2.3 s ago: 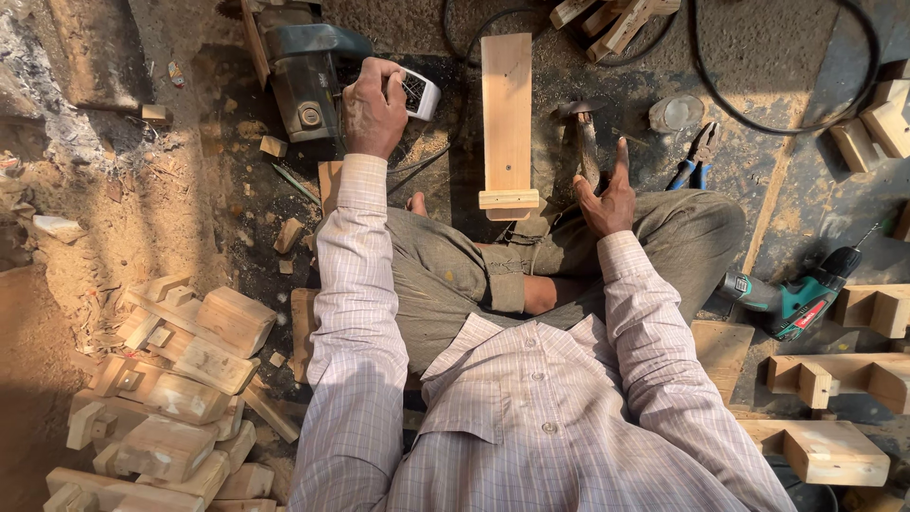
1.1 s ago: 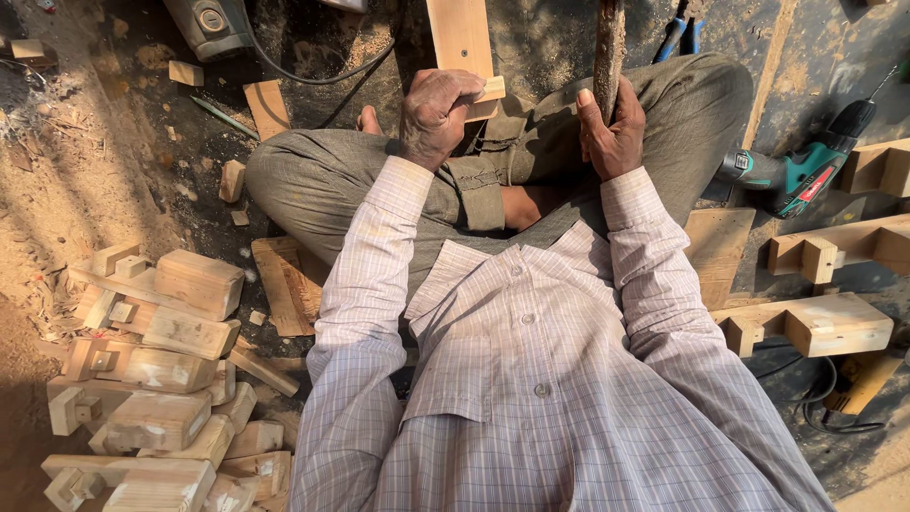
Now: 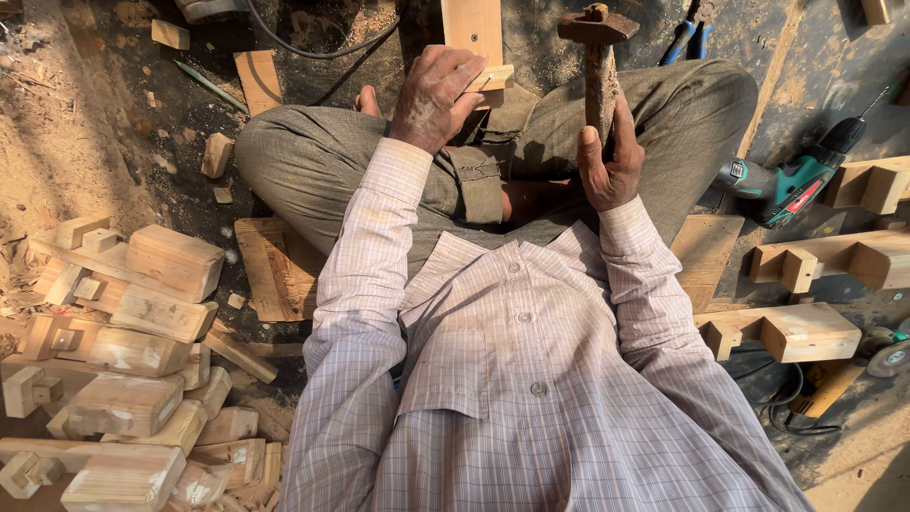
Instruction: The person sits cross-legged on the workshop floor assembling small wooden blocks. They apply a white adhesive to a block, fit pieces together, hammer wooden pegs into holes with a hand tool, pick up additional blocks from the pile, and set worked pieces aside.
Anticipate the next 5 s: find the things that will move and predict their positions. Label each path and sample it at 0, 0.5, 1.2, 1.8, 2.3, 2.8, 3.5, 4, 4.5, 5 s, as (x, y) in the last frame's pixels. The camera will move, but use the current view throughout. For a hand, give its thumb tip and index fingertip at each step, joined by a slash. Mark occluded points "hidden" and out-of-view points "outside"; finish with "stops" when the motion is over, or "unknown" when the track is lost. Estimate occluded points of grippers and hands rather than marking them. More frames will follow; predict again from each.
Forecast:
hammer with wooden handle: (600, 82) (611, 72) (617, 68) (573, 96) (539, 106) (584, 96) (556, 97) (593, 126) (577, 112) (628, 60)
wooden plank assembly with blocks and end strip: (473, 26) (476, 34) (479, 33) (480, 33) (484, 26) (484, 14) (486, 13) (487, 23) (490, 8) outside
left hand: (480, 103)/(483, 60) (443, 113)/(429, 33) (480, 101)/(486, 56) (488, 94)/(488, 57) (486, 90)/(495, 55) (487, 89)/(496, 57) (482, 80)/(495, 51) (492, 89)/(500, 57) (492, 91)/(498, 60) (402, 41)/outside
right hand: (586, 130)/(617, 89) (597, 123)/(620, 79) (603, 118)/(623, 75) (575, 141)/(609, 93) (558, 156)/(580, 98) (582, 145)/(617, 100) (570, 150)/(598, 99) (569, 156)/(602, 103) (566, 149)/(594, 98) (617, 106)/(658, 59)

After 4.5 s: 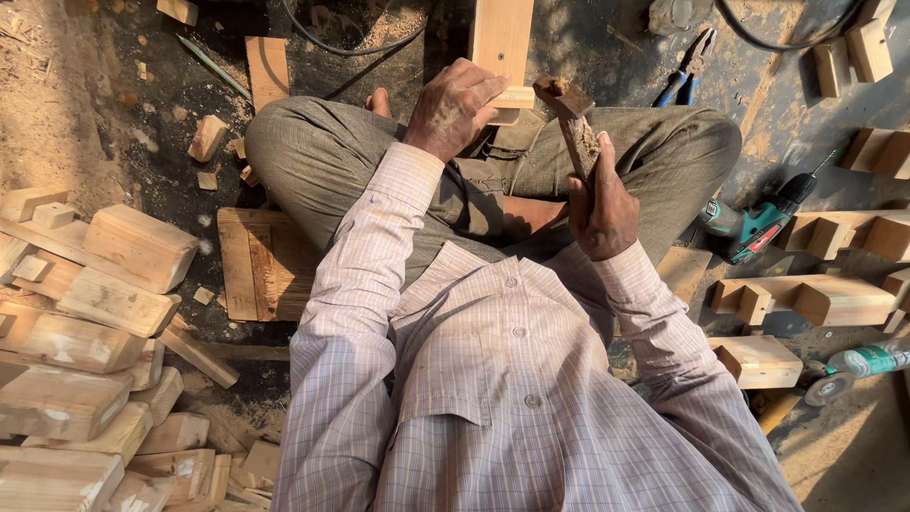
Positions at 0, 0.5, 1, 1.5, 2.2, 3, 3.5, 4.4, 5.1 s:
hammer with wooden handle: (577, 139) (624, 99) (616, 93) (611, 90) (605, 89) (596, 88) (608, 85) stops
wooden plank assembly with blocks and end strip: (502, 34) (498, 14) (498, 14) (498, 14) (498, 14) (498, 14) (498, 14) (496, 44) (496, 58)
left hand: (494, 111)/(505, 83) (418, 51)/(423, 4) outside outside outside outside (453, 55)/(447, 36) (477, 90)/(489, 67) (463, 112)/(476, 79)
right hand: (563, 173)/(596, 129) (611, 140)/(650, 102) (604, 134)/(642, 99) (599, 128)/(631, 92) (592, 128)/(625, 92) (588, 124)/(619, 89) (598, 124)/(631, 90) stops

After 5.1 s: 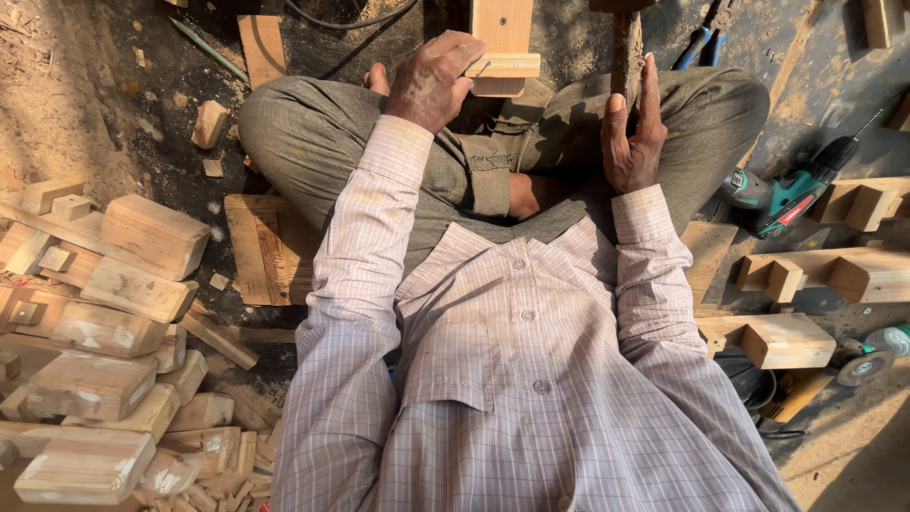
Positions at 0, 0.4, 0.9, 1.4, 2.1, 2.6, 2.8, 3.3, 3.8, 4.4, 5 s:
hammer with wooden handle: (626, 51) (625, 56) (614, 70) (568, 94) (537, 95) (583, 97) (543, 98) (575, 103) (558, 76) (591, 28) (586, 41)
wooden plank assembly with blocks and end strip: (502, 23) (503, 31) (504, 30) (506, 28) (510, 15) (511, 9) (513, 0) (513, 2) outside outside (559, 130)
left hand: (468, 84)/(481, 47) (468, 87)/(482, 50) (469, 84)/(485, 51) (476, 79)/(487, 47) (476, 75)/(492, 46) (477, 82)/(492, 46) (477, 74)/(494, 41) (473, 79)/(496, 48) (471, 73)/(495, 44) (501, 86)/(503, 36) (526, 59)/(540, 68)
right hand: (615, 97)/(653, 57) (614, 101)/(652, 61) (609, 115)/(638, 69) (576, 141)/(606, 91) (556, 145)/(577, 90) (580, 145)/(616, 97) (561, 144)/(586, 91) (567, 138)/(595, 88) (568, 126)/(597, 73) (596, 48)/(639, 19) (543, 122)/(658, 53)

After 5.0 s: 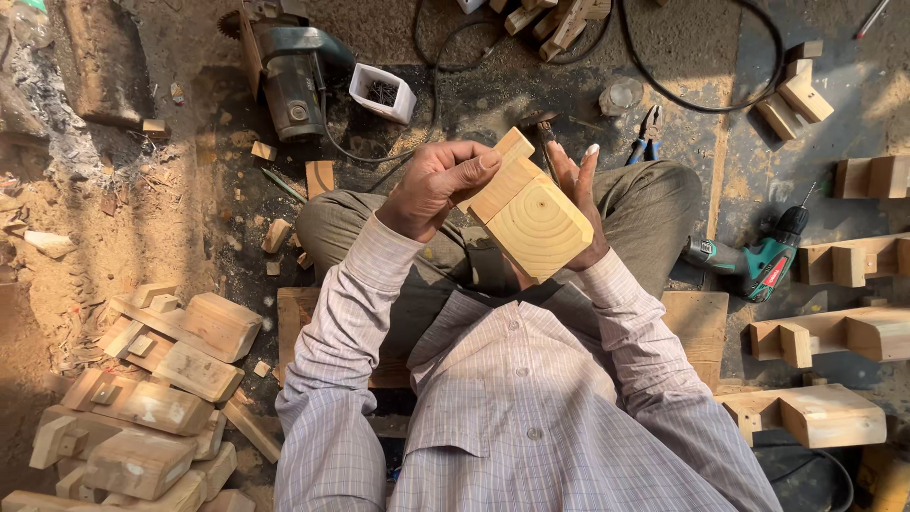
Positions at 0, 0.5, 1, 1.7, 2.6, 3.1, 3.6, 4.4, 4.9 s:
wooden plank assembly with blocks and end strip: (526, 210) (543, 205) (813, 369) (845, 396) (904, 376) stops
wooden plank assembly with thick block and crosspiece: (71, 505) (71, 505) (71, 505) (71, 505) (71, 505) (71, 505) (71, 505) outside (128, 428)
left hand: (484, 158)/(500, 166) (466, 146)/(503, 162) (448, 201)/(457, 203) (430, 199)/(432, 196) (443, 214)/(447, 208) (393, 279)/(382, 262) (283, 356)/(246, 373) (128, 487)/outside (204, 409)/(180, 410)
right hand: (522, 213)/(588, 152) (547, 240)/(613, 177) (753, 355)/(805, 370) (899, 361)/(905, 377) (890, 383)/outside (697, 172)/(696, 127) (612, 117)/(610, 90) (599, 121)/(600, 96) (591, 124)/(592, 92)

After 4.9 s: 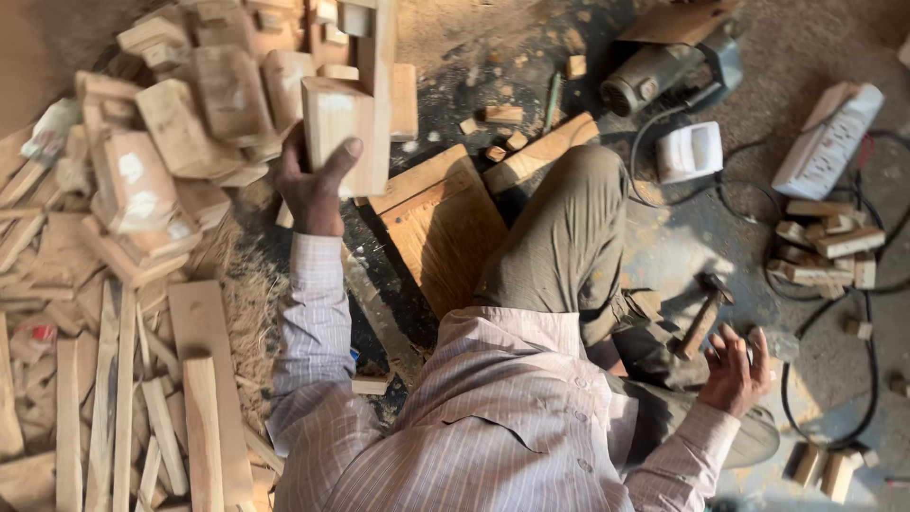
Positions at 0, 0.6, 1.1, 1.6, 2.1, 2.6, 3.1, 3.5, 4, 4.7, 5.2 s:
wooden plank assembly with thick block and crosspiece: (353, 100) (658, 288) (662, 308) (651, 310) (727, 276) (750, 332) (755, 334) (734, 325) (719, 291) (675, 295) (682, 244)
left hand: (354, 148)/(319, 119) (574, 292)/(601, 236) (559, 303)/(585, 268) (562, 297)/(594, 271) (628, 299)/(631, 236) (652, 365)/(660, 301) (626, 319)/(625, 285) (645, 237)/(636, 235) (640, 310)/(633, 289) (619, 252)/(627, 242) unknown
right hand: (742, 339)/(759, 323) (820, 372)/(814, 303) (737, 368)/(869, 382) (705, 355)/(829, 383) (701, 375)/(794, 356) (688, 355)/(767, 337) (707, 347)/(789, 378) (700, 365)/(794, 311) (714, 315)/(750, 273) (702, 349)/(759, 341) (624, 304)/(678, 312)

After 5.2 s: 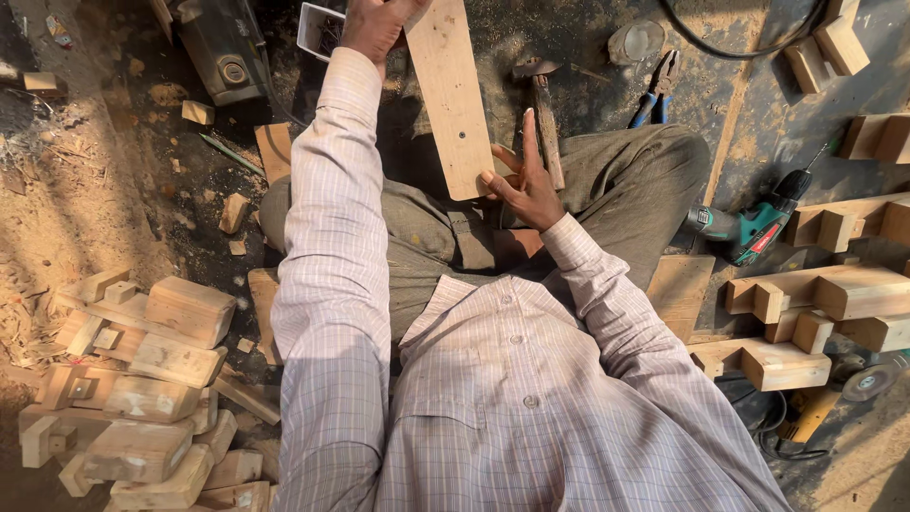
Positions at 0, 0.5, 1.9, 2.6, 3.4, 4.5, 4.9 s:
wooden plank assembly with thick block and crosspiece: (448, 88) (465, 77) (465, 54) stops
small narrow wooden block: hidden hidden (553, 90) (477, 176) (457, 189) (490, 202) (496, 224)
right hand: (487, 175)/(533, 112) (487, 164)/(528, 113) (583, 115)/(568, 68) (610, 88)/(661, 39) (595, 52)/(616, 27) (609, 150)/(630, 105) (540, 237)/(551, 187)

